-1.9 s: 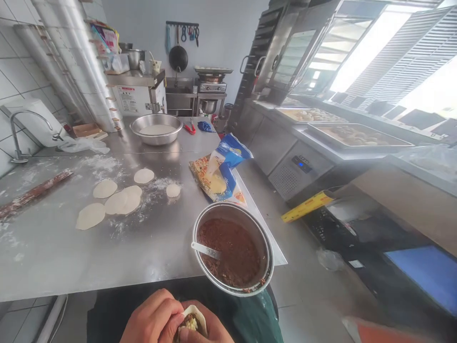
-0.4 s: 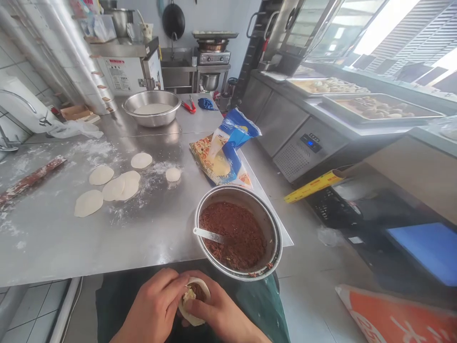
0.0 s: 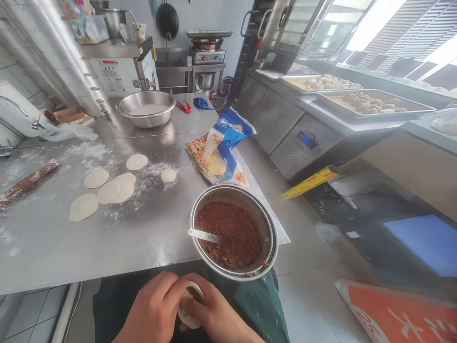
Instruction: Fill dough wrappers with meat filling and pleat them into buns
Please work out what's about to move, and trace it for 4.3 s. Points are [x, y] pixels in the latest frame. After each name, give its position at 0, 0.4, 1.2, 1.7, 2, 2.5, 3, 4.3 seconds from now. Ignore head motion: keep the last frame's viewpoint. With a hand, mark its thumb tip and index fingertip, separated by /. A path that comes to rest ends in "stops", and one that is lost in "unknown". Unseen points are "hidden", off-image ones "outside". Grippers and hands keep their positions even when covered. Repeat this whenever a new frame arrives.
filled dough bun: [191, 305] [192, 304] [195, 293] [193, 296] [196, 299] [197, 291] [195, 296] [197, 298]
left hand: [176, 293]/[188, 286] [176, 293]/[188, 294] [181, 285]/[191, 279] [178, 289]/[193, 281] [181, 292]/[196, 285] [184, 287]/[196, 277] [182, 291]/[197, 284] [183, 290]/[193, 291]
right hand: [180, 301]/[180, 292] [183, 303]/[181, 295] [187, 292]/[181, 281] [184, 290]/[182, 289] [188, 297]/[188, 295] [192, 287]/[186, 284] [189, 290]/[186, 288] [200, 264]/[183, 285]

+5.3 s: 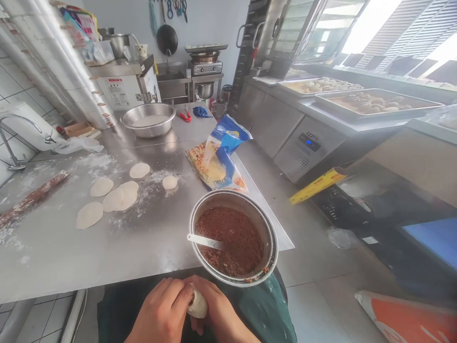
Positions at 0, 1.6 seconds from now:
left hand: [183, 297]/[195, 289] [179, 300]/[190, 300]

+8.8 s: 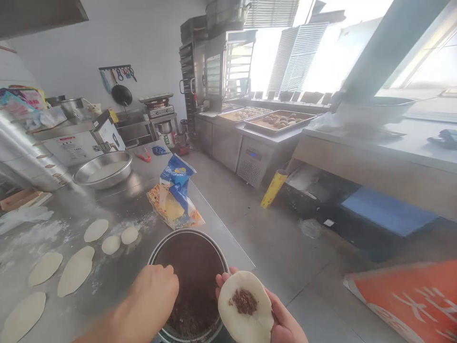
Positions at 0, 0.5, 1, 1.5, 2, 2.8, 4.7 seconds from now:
round dough wrapper: [245, 307] [250, 303] [255, 299] [215, 281] [215, 282] [245, 307] [216, 285]
flat metal filling spatula: hidden [187, 307] [186, 306] [189, 266] [204, 277] hidden [189, 299]
left hand: [156, 285]/[165, 291] [182, 303]/[190, 312] [184, 301]/[191, 308] [179, 267]/[190, 264] [168, 290]/[191, 275] [183, 302]/[187, 316] [164, 285]/[177, 294]

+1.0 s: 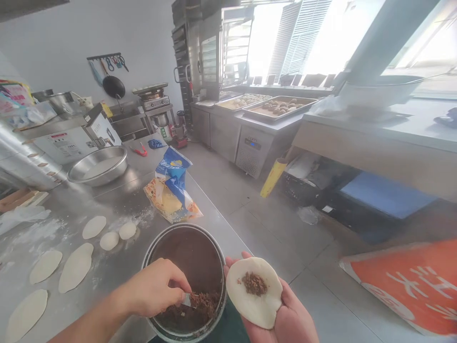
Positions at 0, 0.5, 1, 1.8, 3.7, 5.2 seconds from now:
round dough wrapper: [253, 291] [212, 274] [213, 274] [243, 299] [213, 278] [244, 287]
flat metal filling spatula: [185, 298] [186, 260] [201, 271] hidden [184, 295] [190, 296]
left hand: [183, 294]/[190, 300] [176, 262]/[187, 258] [164, 286]/[187, 269] [182, 295]/[186, 307] [159, 281]/[173, 290] [181, 294]/[196, 297]
right hand: [261, 269]/[246, 256] [227, 242]/[211, 242] [229, 244]/[211, 238] [250, 271]/[235, 264] [224, 246]/[209, 244] [245, 265]/[235, 256]

